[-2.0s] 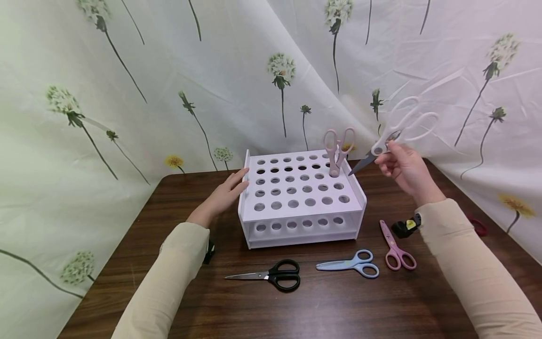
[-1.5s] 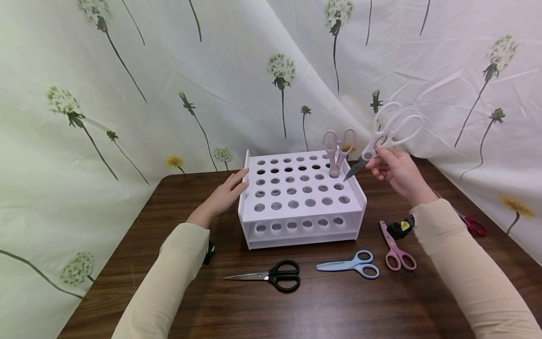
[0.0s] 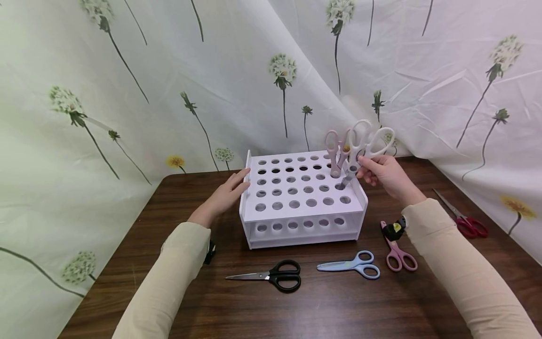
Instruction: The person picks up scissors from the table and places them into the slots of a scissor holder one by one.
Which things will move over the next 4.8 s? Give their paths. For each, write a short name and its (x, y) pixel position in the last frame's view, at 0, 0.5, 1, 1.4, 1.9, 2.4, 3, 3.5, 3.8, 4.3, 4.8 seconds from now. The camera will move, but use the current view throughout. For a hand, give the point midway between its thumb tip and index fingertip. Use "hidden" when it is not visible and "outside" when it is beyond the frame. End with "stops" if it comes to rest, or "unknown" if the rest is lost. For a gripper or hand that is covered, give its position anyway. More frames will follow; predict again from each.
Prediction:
white scissors: (359, 153) (350, 165) (343, 170) stops
right hand: (347, 165) (343, 167) (341, 168) (343, 160) (346, 158) (354, 158) (369, 156) (384, 157) (394, 160) (407, 165) (419, 171)

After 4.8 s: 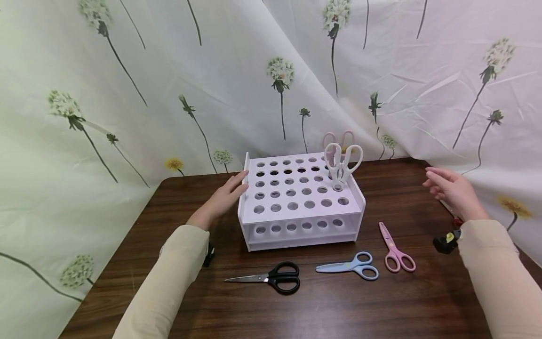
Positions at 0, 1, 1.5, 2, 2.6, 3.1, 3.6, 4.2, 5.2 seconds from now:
red-handled scissors: (456, 219) (456, 219) (456, 219) (456, 219) (456, 219) (461, 220) (458, 220) (455, 218) (448, 210)
right hand: (416, 172) (431, 185) (435, 193) (441, 201) unknown

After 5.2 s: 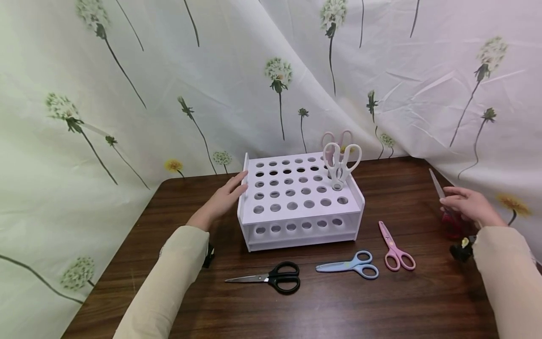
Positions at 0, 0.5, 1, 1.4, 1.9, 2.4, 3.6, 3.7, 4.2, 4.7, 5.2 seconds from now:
red-handled scissors: (446, 206) (439, 201) (434, 196) (431, 191) (427, 183) (432, 173) (457, 162) (455, 160) (455, 152) (447, 148) (433, 149)
right hand: (428, 194) (426, 183) (418, 176) (416, 174) (416, 166) (421, 157) (419, 151) (418, 151) (413, 147) (403, 145) (392, 149)

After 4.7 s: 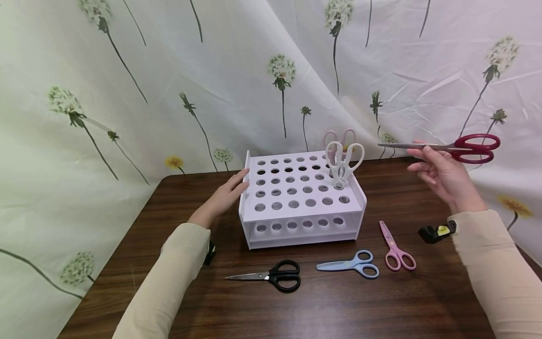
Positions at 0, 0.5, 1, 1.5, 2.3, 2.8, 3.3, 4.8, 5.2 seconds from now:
red-handled scissors: (451, 148) (438, 149) (424, 151) (414, 153) (390, 163) (384, 167) (369, 174) (348, 194) (349, 193)
right hand: (407, 145) (395, 149) (383, 156) (374, 161) (358, 176) (354, 179) (354, 185) stops

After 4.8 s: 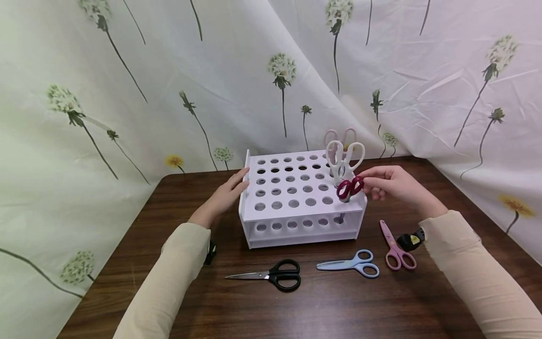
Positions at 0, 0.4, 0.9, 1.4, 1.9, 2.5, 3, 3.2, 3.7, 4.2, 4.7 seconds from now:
right hand: (350, 181) (352, 181) (358, 183) (363, 186) (370, 192) (374, 202) (378, 205) (378, 207) (378, 214) (378, 219) (374, 223)

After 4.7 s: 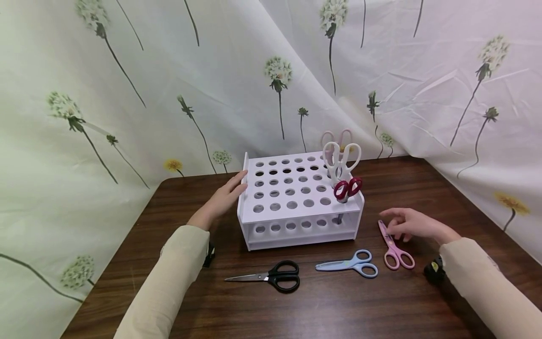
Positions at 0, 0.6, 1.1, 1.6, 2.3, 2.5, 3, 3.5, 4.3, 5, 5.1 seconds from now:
pink safety scissors: (392, 247) (392, 247) (395, 249) (395, 248) (398, 243) (400, 239) (397, 228) (396, 207) (398, 176) (394, 157) (394, 155)
right hand: (372, 223) (370, 228) (370, 230) (372, 233) (377, 239) (379, 237) (376, 221) (377, 198) (386, 175) (384, 159) (383, 157)

